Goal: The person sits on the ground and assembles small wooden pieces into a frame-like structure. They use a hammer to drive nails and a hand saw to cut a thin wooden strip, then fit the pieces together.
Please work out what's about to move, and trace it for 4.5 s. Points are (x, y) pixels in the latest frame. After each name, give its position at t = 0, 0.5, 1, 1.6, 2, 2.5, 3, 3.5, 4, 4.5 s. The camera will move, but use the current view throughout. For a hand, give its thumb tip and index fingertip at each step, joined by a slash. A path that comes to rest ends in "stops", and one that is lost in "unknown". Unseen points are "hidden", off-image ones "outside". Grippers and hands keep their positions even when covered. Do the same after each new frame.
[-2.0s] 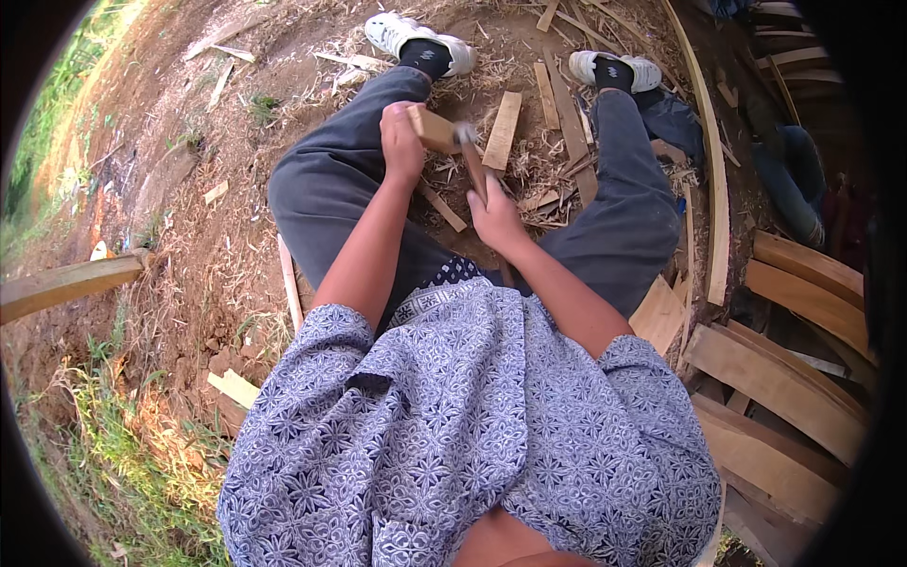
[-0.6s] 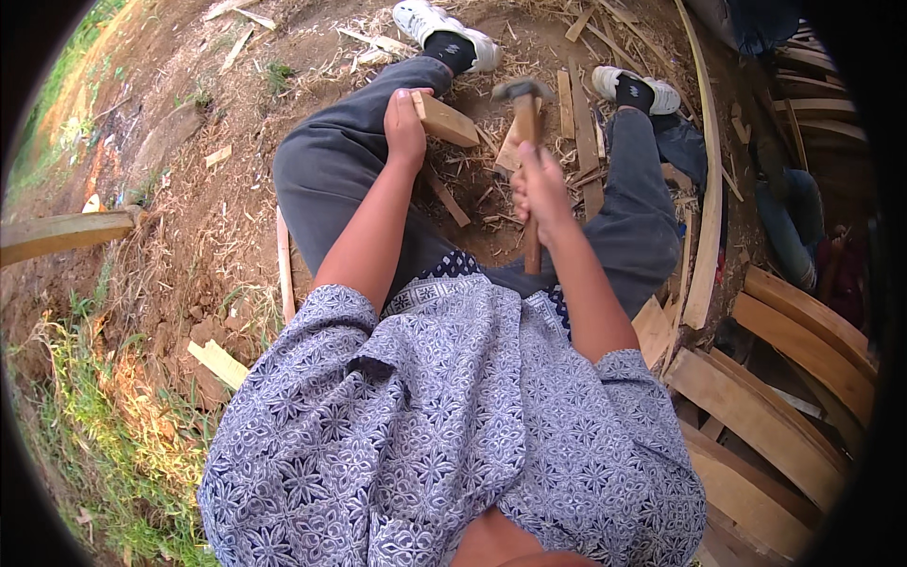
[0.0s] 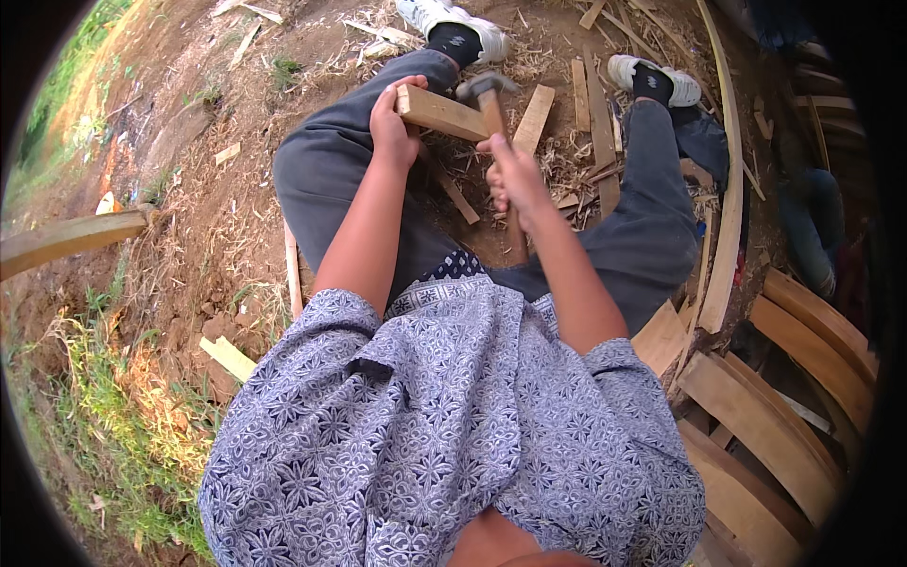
claw hammer with wooden handle: (500, 147) (474, 171) (590, 135) (560, 142) (558, 145) (587, 164) (578, 162) (567, 164) (548, 160) (534, 171)
short pinkish wooden block: (444, 113) (428, 116) (429, 115) (434, 115) (434, 115) (485, 128) (444, 125) (453, 122) (465, 122) (473, 129)
left hand: (386, 87)/(409, 77) (379, 87)/(403, 77) (371, 88)/(398, 78) (378, 87)/(405, 75) (381, 84)/(410, 79) (503, 150)/(502, 104) (486, 154)/(515, 108) (482, 150)/(506, 124) (499, 153)/(530, 121) (518, 208)/(512, 176)
right hand: (500, 136)/(482, 150) (478, 150)/(473, 167) (574, 120)/(546, 132) (563, 127)/(536, 147) (542, 139)/(540, 151) (583, 145)/(576, 154) (582, 137)/(571, 149) (568, 138)/(558, 148) (543, 140)/(545, 148) (708, 96)/(722, 94)

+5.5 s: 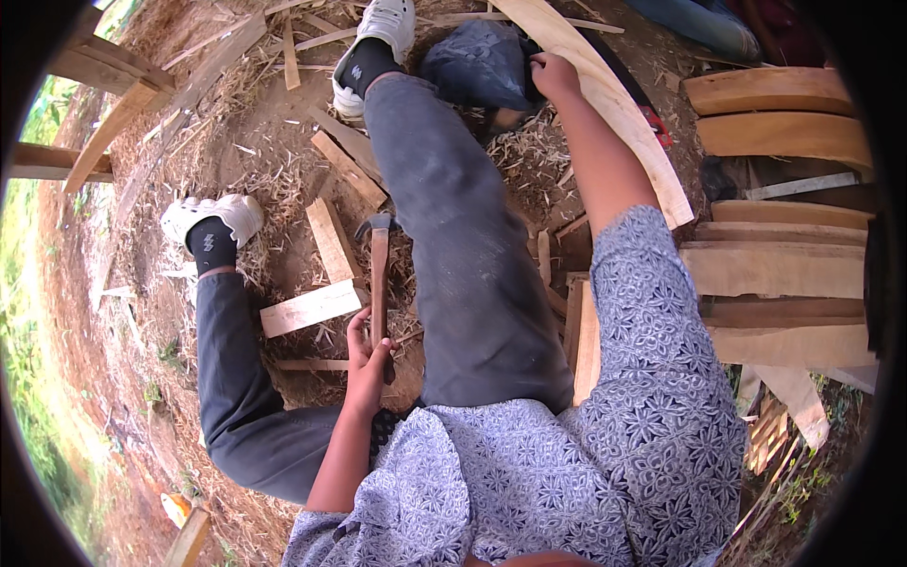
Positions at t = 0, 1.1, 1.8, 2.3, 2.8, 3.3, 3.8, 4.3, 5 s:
claw hammer with wooden handle: (378, 283) (383, 284) (383, 287) (383, 285) (384, 286) (384, 282) (377, 302) (343, 333) (420, 279)
small metal nails: hidden hidden hidden hidden hidden hidden (421, 357) (401, 338) hidden
left hand: (388, 340)/(368, 310) (392, 342)/(372, 316) (391, 344)/(371, 316) (392, 343)/(372, 315) (392, 344)/(373, 319) (408, 340)/(394, 302) (425, 359)/(419, 327) (396, 354)/(406, 343) (340, 302)/(318, 292)
right hand: (532, 60)/(533, 57) (551, 50)/(553, 54) (527, 63)/(534, 57) (531, 63)/(530, 57) (550, 49)/(554, 47) (544, 127)/(533, 124) (422, 349)/(412, 344) (410, 319)/(401, 323) (401, 270)/(415, 274)

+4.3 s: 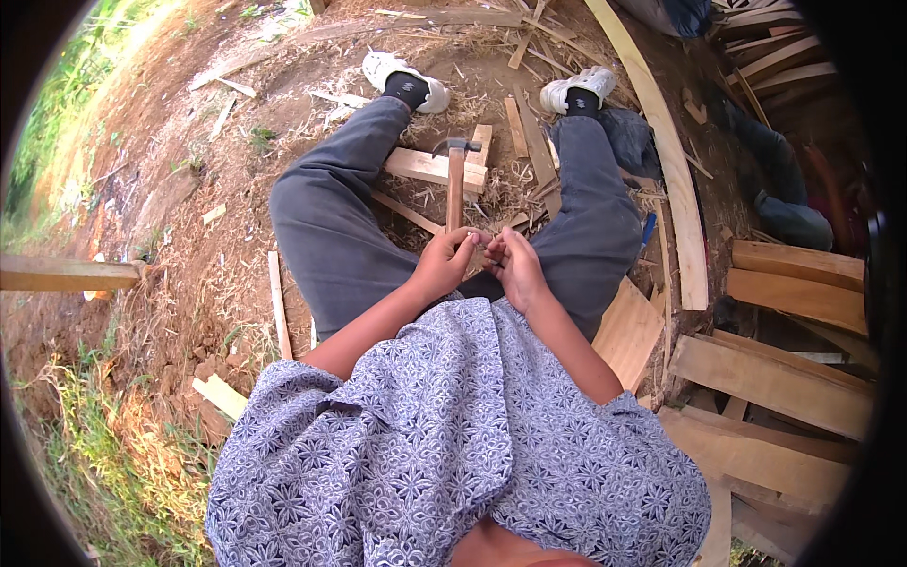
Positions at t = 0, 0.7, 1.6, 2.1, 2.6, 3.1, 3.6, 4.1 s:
claw hammer with wooden handle: (455, 198) (518, 221) (516, 225) (515, 224) (517, 236) (530, 242) (527, 245) (522, 236)
short pinkish wooden block: (435, 170) (436, 172) (440, 183) (441, 162) (478, 165) (483, 165) (482, 163) (434, 166)
left hand: (478, 240)/(486, 243) (450, 195)/(444, 175) (453, 200)/(418, 183) (445, 191)/(422, 175) (482, 203)/(462, 185) (475, 205)/(463, 178) (478, 199)/(466, 182) (439, 197)/(422, 181)
right hand: (501, 230)/(488, 233) (512, 204)/(515, 216) (508, 207)/(509, 221) (505, 210)/(504, 220) (506, 224)/(507, 236) (520, 228)/(521, 242) (522, 219)/(523, 234) (517, 211)/(518, 223)

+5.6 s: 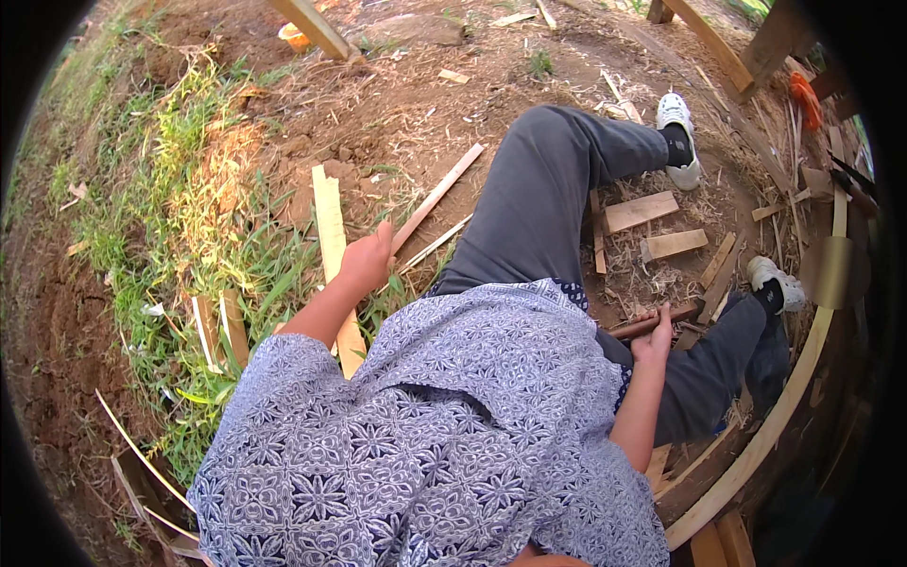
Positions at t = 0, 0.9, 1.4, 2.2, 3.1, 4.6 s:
claw hammer with wooden handle: (663, 318) (648, 313) (640, 300) stops
long thin wooden strip: (404, 231) (532, 153) (547, 210) (579, 194) (576, 195) (549, 161)
flat rectangular wooden board: (656, 468) (656, 468) (656, 468) (637, 476) (723, 536) hidden
left hand: (388, 253)/(382, 237) (497, 151)/(497, 138) (517, 194)/(513, 174) (556, 178)/(556, 158) (545, 179)/(537, 162) (573, 170)/(556, 159)
right hand: (669, 302)/(659, 311) (655, 296)/(648, 302) (669, 302)/(670, 299) (615, 505)/(597, 501) (710, 563)/(695, 557) (643, 292)/(668, 308)

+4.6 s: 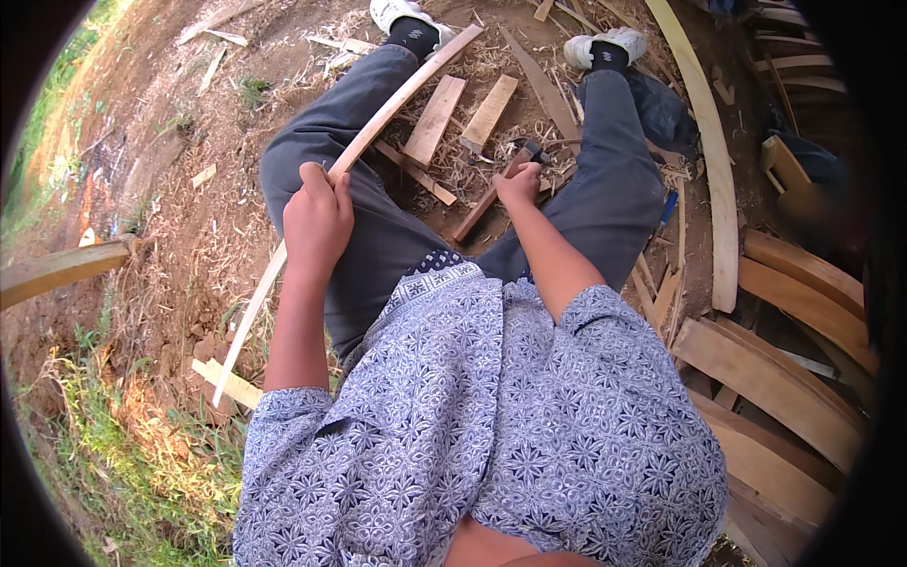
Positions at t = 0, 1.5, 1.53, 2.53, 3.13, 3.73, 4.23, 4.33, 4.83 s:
claw hammer with wooden handle: (497, 190) (551, 199) (552, 200) (545, 186) (541, 188) (538, 182) (536, 176) stops
short tan wooden block: (489, 113) (532, 172) (534, 173) (522, 180) (526, 182) (519, 178) (514, 173) (520, 173) (523, 176)
long thin wooden strip: (319, 194) (339, 195) (340, 194) (374, 80) (398, 91) (411, 82) (419, 76) (423, 74) (433, 76)
left hand: (343, 175)/(323, 183) (381, 181)/(361, 182) (381, 181)/(361, 181) (402, 95)/(386, 77) (403, 103)/(391, 89) (508, 135)/(508, 117) (516, 126)/(509, 113) (521, 127)/(514, 114) (528, 135)/(528, 119)
right hand: (491, 178)/(522, 168) (525, 187)/(558, 185) (524, 187)/(557, 186) (513, 163)/(544, 172) (520, 169)/(543, 181) (504, 165)/(536, 176) (509, 155)/(535, 169) (512, 155)/(539, 169) (515, 158)/(542, 167)

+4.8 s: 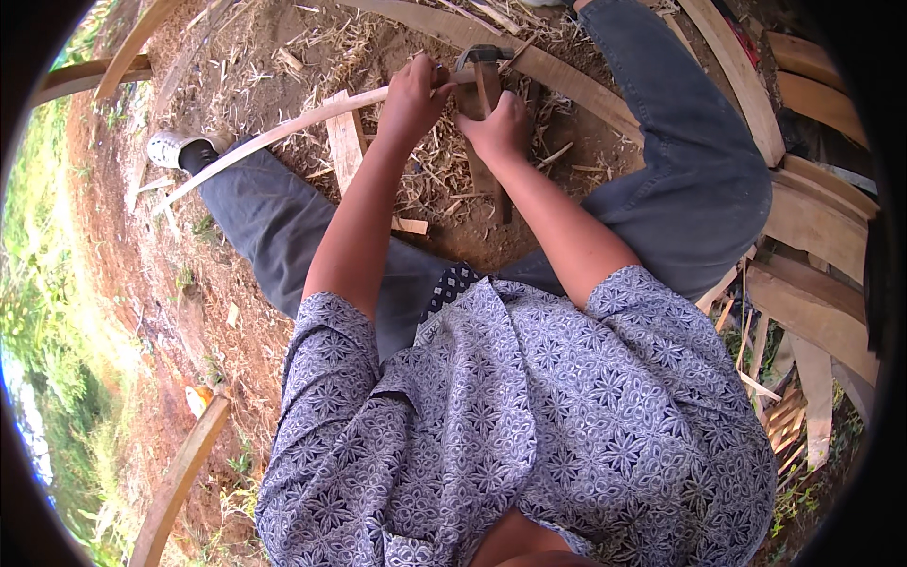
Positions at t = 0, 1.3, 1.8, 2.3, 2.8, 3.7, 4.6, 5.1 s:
claw hammer with wooden handle: (493, 128) (495, 129) (490, 124) (492, 127) (490, 132) (496, 95) (440, 56) (431, 74)
short tan wooden block: (476, 135) (470, 134) (463, 128) (466, 127) (463, 134) (470, 130) (417, 129) (413, 141)
long thin wooden strip: (305, 120) (299, 123) (289, 120) (284, 121) (298, 119) (290, 128) (282, 138) (283, 149)
left hand: (450, 86)/(435, 72) (450, 83)/(432, 74) (430, 78)/(411, 66) (428, 80)/(410, 67) (439, 81)/(419, 70) (448, 78)/(427, 68) (341, 349)/(315, 368) (358, 368)/(337, 390)
right hand: (457, 117)/(494, 103) (453, 115)/(497, 105) (448, 122)/(493, 102) (459, 113)/(492, 102) (463, 116)/(490, 112) (463, 70)/(494, 77) (418, 61)/(444, 63) (409, 74)/(441, 70)

